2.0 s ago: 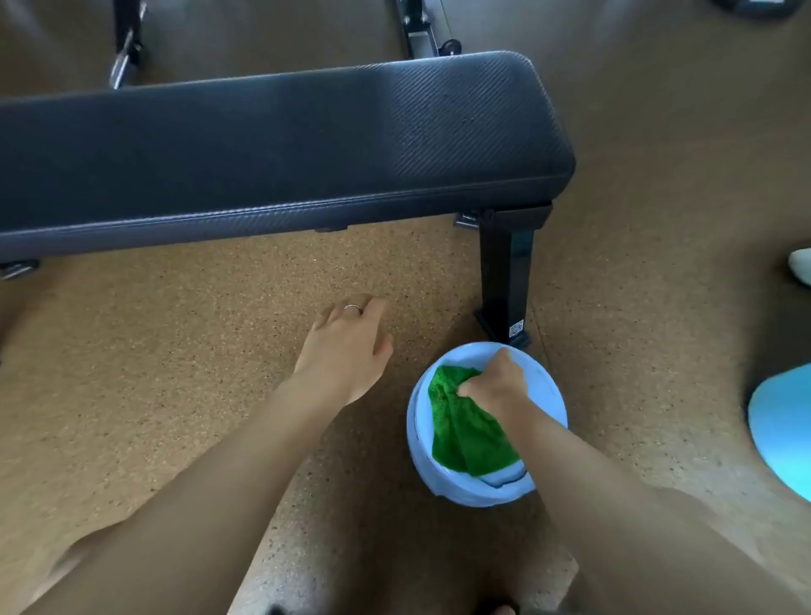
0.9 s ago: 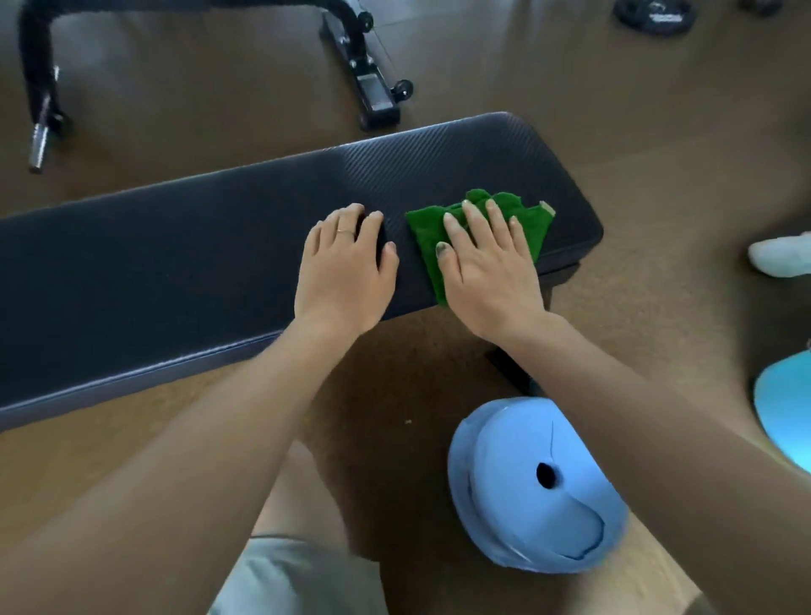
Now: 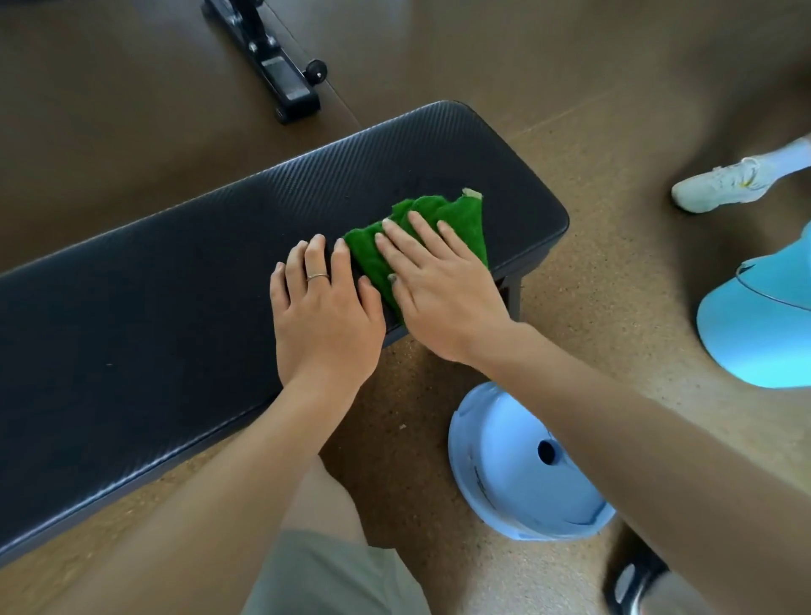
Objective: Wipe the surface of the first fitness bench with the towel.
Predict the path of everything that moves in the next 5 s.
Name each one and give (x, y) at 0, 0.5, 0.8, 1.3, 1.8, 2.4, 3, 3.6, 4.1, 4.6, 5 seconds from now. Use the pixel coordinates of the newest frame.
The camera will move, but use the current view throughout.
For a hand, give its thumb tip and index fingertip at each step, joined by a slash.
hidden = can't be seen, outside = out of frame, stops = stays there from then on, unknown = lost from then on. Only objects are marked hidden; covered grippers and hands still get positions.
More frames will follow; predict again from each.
green towel: (418, 243) (420, 229) (442, 207) (452, 230) (487, 214) (364, 190) (383, 142) (492, 158) (525, 191) (522, 187) (478, 244)
right hand: (390, 276)/(380, 235) (399, 249)/(392, 210) (427, 215)/(412, 180) (443, 247)/(417, 213) (469, 239)/(446, 200) (359, 206)/(324, 183) (375, 149)/(357, 130) (502, 143)/(508, 142) (539, 188)/(543, 177) (536, 192)/(540, 167) (437, 266)/(444, 231)

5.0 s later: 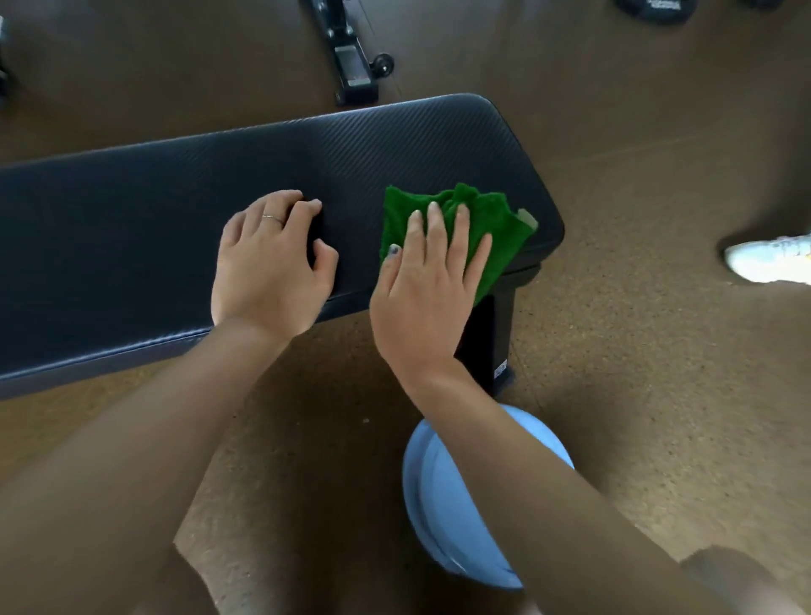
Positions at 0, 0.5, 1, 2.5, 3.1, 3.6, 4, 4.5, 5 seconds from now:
green towel: (454, 236) (333, 258) (271, 253) (222, 161) (327, 128) (271, 139) (196, 185) (182, 226) (113, 216)
left hand: (316, 237)/(308, 204) (103, 255)/(103, 241) (111, 262)/(110, 243) (100, 267)/(112, 250) (98, 263)/(113, 252) (102, 266)/(113, 253) (107, 269)/(112, 254) outside outside
right hand: (403, 248)/(424, 217) (282, 273)/(308, 239) (217, 262)/(245, 216) (175, 177)/(177, 144) (288, 107)/(319, 128) (245, 141)/(254, 126) (145, 212)/(155, 170) (126, 250)/(142, 204) (51, 233)/(72, 191)

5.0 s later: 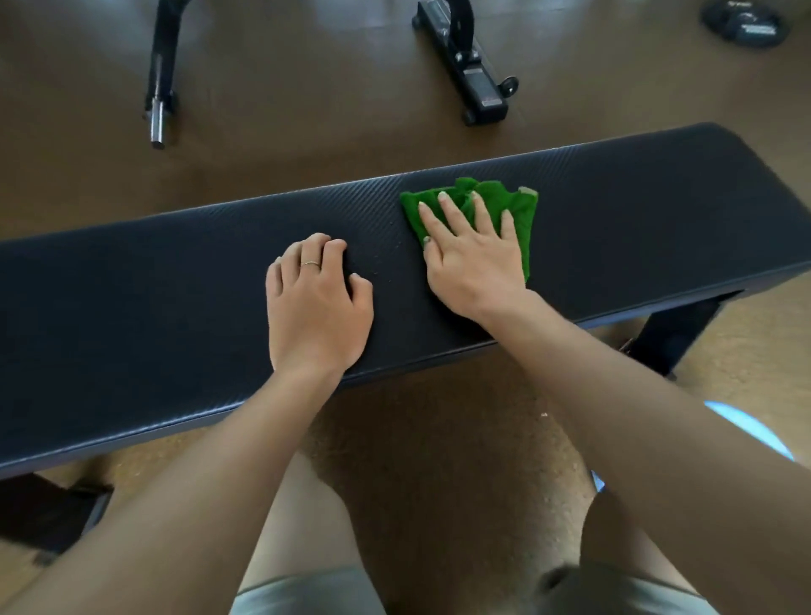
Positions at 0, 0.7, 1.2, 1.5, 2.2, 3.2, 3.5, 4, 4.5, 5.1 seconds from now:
green towel: (471, 226) (519, 281) (536, 282) (429, 313) (450, 309) (338, 217) (327, 272) (447, 182) (396, 210) (276, 269)
left hand: (351, 274)/(334, 248) (347, 277)/(336, 248) (346, 276)/(337, 244) (281, 292)/(270, 258) (263, 308)/(264, 278) (261, 305)/(265, 274) (262, 309)/(263, 282) (259, 305)/(263, 281) (260, 306)/(264, 280) (96, 336)/(96, 313)
right hand: (428, 239)/(424, 204) (467, 281)/(479, 247) (492, 289)/(501, 258) (415, 328)/(408, 281) (451, 308)/(451, 282) (317, 212)/(321, 181) (302, 285)/(304, 254) (421, 164)/(432, 168) (380, 211)/(387, 183) (244, 279)/(247, 241)

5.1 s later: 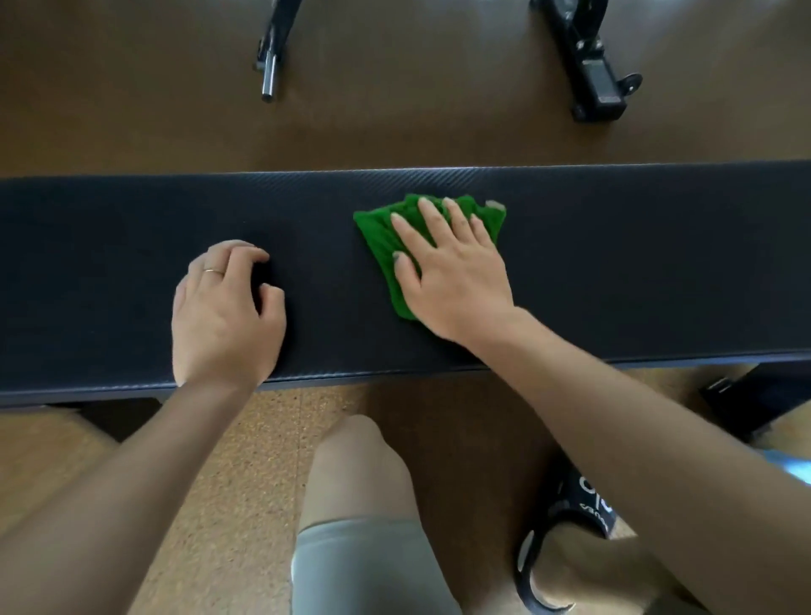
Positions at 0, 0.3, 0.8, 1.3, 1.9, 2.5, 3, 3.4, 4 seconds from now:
green towel: (427, 246) (386, 302) (440, 324) (381, 331) (388, 335) (302, 203) (466, 175) (361, 189) (365, 307)
left hand: (262, 283)/(259, 260) (260, 291)/(261, 267) (246, 286)/(258, 268) (242, 287)/(258, 270) (245, 288)/(258, 272) (240, 287)/(254, 274) (244, 286)/(257, 290) (244, 292)/(258, 291) (248, 295)/(261, 294)
right hand: (400, 252)/(400, 213) (356, 325)/(356, 277) (431, 373)/(420, 311) (388, 376)/(368, 320) (392, 375)/(371, 327) (276, 207)/(276, 174) (437, 160)/(452, 173) (353, 187)/(357, 169) (356, 329)/(348, 288)

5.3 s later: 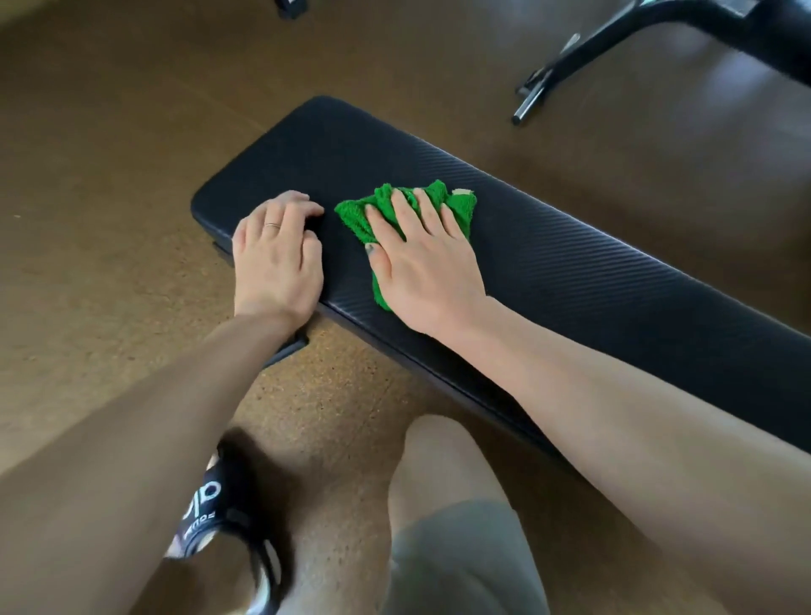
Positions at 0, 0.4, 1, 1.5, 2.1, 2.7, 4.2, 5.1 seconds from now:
green towel: (405, 232) (414, 316) (430, 333) (419, 345) (372, 263) (544, 221) (342, 158) (274, 210)
left hand: (303, 233)/(317, 216) (318, 233)/(320, 211) (292, 220)/(314, 209) (300, 217)/(303, 203) (297, 217)/(299, 204) (293, 216)/(297, 203) (192, 175)/(226, 198) (201, 177)/(235, 198)
right hand: (379, 246)/(380, 215) (420, 366)/(376, 332) (421, 383)/(390, 351) (406, 388)/(384, 335) (348, 281)/(352, 241) (525, 214)/(541, 192) (309, 166)/(318, 138) (249, 241)/(249, 205)

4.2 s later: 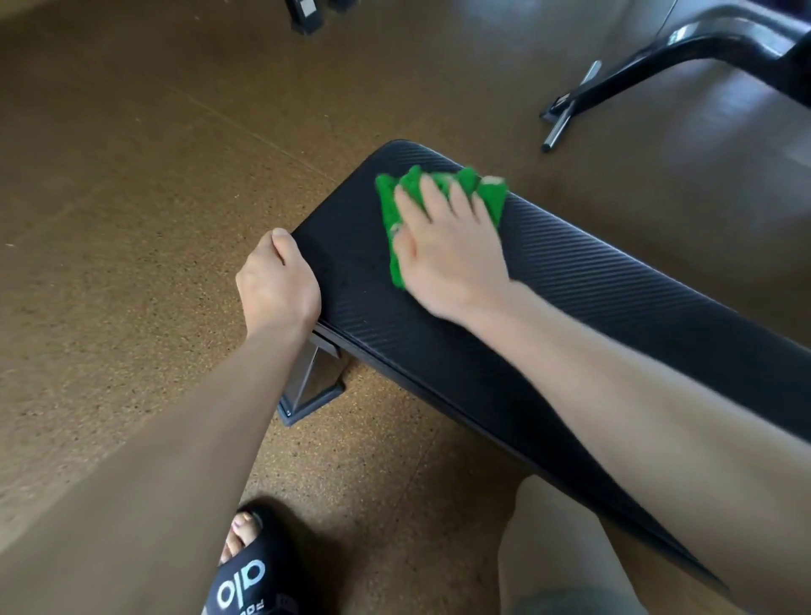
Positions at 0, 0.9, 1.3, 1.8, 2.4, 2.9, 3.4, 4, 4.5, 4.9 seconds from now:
green towel: (436, 216) (369, 279) (343, 280) (381, 248) (425, 259) (438, 233) (447, 180) (432, 197) (461, 280) (477, 227)
left hand: (269, 234)/(302, 257) (277, 235)/(311, 256) (298, 223)/(305, 175) (419, 280)/(426, 227) (459, 287)/(475, 244) (299, 215)/(311, 228) (296, 213)/(318, 241) (300, 211)/(316, 245) stops
right hand: (403, 226)/(405, 190) (343, 317)/(335, 269) (370, 232)/(382, 178) (488, 314)/(519, 278) (517, 297)/(529, 278) (400, 251)/(444, 212) (441, 198)/(453, 171) (424, 219)/(429, 190) (411, 296)/(436, 263) (467, 225)/(479, 195)

